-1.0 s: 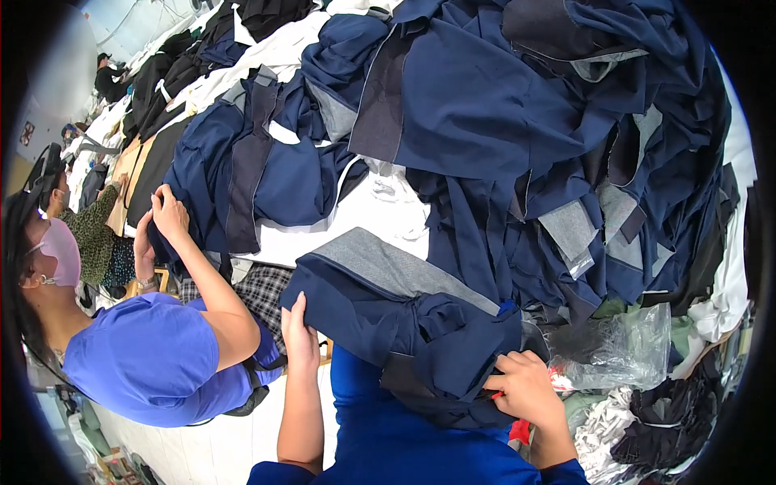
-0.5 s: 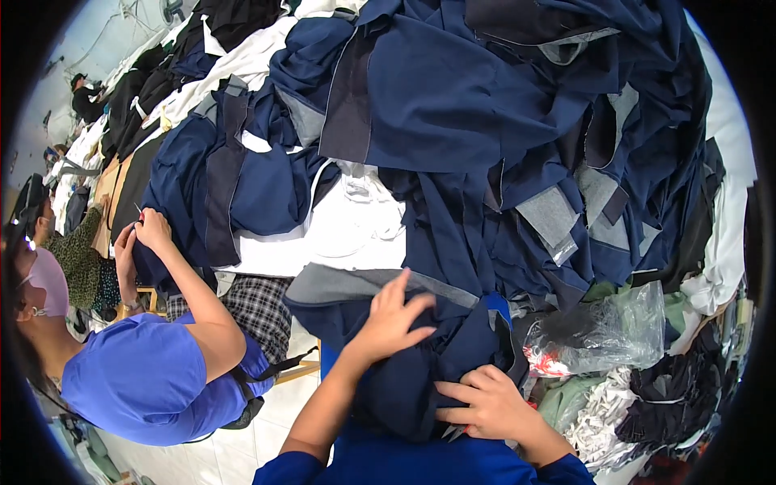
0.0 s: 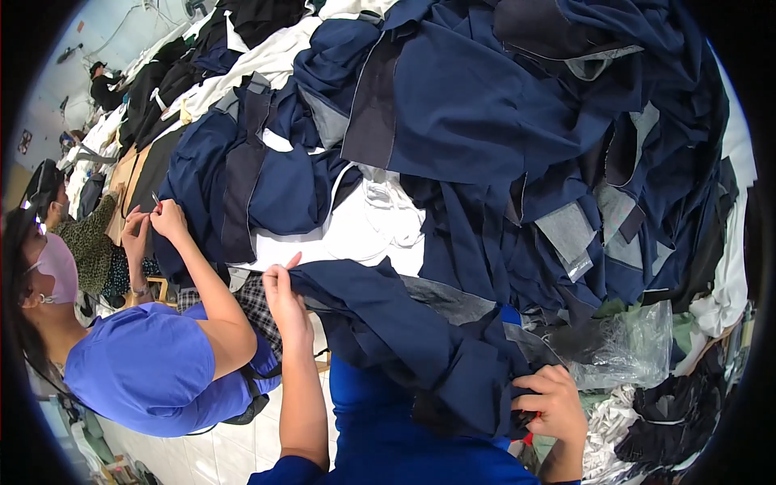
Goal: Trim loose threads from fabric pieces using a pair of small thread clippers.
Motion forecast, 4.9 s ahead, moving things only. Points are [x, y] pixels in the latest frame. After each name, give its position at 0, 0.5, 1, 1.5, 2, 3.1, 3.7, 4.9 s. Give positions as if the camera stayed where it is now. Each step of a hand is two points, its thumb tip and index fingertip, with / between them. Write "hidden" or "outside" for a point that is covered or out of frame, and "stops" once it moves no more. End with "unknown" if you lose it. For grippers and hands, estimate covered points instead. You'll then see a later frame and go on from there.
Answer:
navy fabric piece with grey lining: [412, 342] [429, 344] [428, 344] [427, 347] [427, 347] [412, 350] outside outside
small red thread clippers: [492, 427] [517, 415] [514, 409] [514, 408] [515, 405] [465, 380] hidden [665, 28]
left hand: [284, 268]/[287, 261] [388, 331]/[390, 327] [393, 374]/[391, 369] [413, 379]/[421, 342] [426, 383]/[430, 377] [411, 397]/[413, 378] [305, 369]/[278, 341] [345, 256]/[343, 234]
right hand: [525, 418]/[518, 409] [514, 416]/[512, 408] [512, 410]/[507, 402] [512, 409]/[508, 401] [513, 405]/[508, 397] [461, 410]/[463, 332] unknown

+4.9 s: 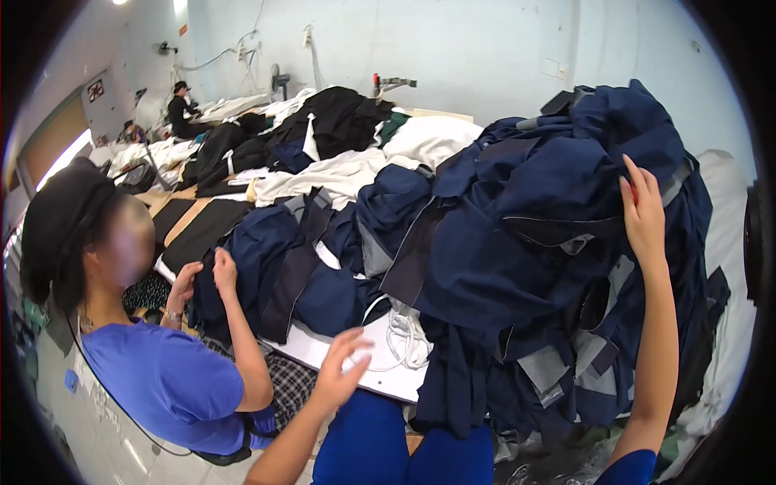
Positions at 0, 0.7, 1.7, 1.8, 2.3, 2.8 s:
navy fabric piece with grey lining: [558, 170] [540, 184] stops
navy fabric piece with grey lining: [386, 216] [380, 222] [380, 329] [397, 335] [408, 390] [414, 399]
small red thread clippers: [633, 193] hidden [470, 456] [492, 449] outside [478, 454]
left hand: [369, 362]/[371, 346] [381, 251]/[375, 250] [400, 361]/[389, 343] [426, 412]/[423, 405] [414, 384]/[413, 365] [383, 421]/[382, 415]
right hand: [626, 180]/[627, 159] [614, 420]/[612, 411] [462, 451]/[460, 439] [484, 442]/[480, 434] outside/[373, 475] [466, 448]/[459, 440]

